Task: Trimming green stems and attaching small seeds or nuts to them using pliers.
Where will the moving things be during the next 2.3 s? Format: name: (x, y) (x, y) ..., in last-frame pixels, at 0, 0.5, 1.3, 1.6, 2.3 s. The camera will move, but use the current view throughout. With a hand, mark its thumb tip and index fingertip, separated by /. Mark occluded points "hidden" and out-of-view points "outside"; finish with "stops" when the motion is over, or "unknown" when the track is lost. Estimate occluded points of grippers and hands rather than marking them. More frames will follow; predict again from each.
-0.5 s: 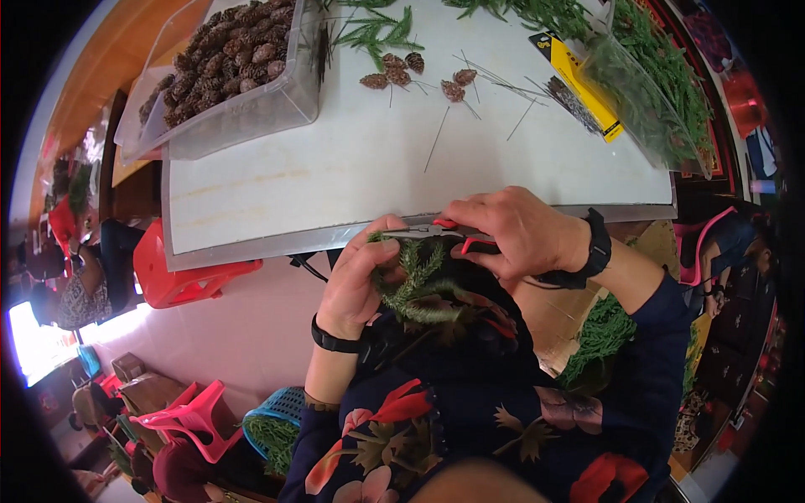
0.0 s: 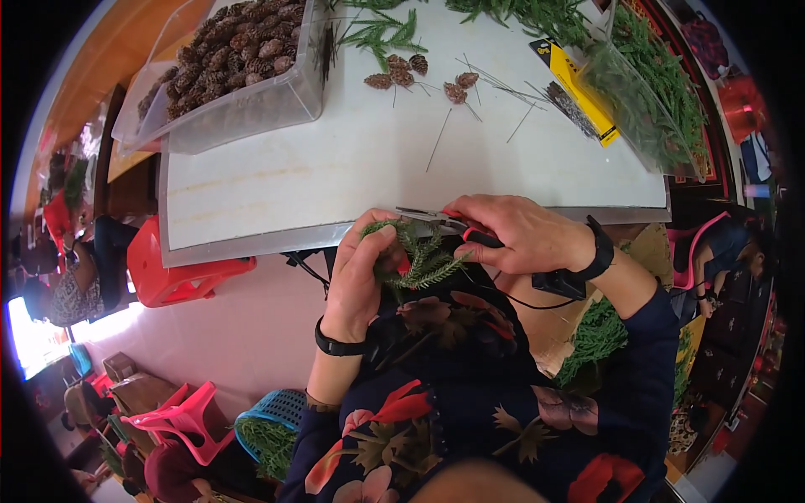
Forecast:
green artificial pine sprig: (413, 258) (409, 289) (415, 248) (419, 236) (525, 170)
red-handled pliers: (453, 224) (445, 241) (461, 213) (453, 227) (581, 215)
left hand: (387, 229)/(396, 223) (385, 252)/(414, 241) (393, 229)/(398, 222) (403, 227)/(398, 216) (428, 220)/(414, 185)
right hand: (463, 259)/(451, 219) (463, 261)/(436, 227) (463, 249)/(454, 213) (458, 262)/(447, 224) (564, 225)/(558, 205)

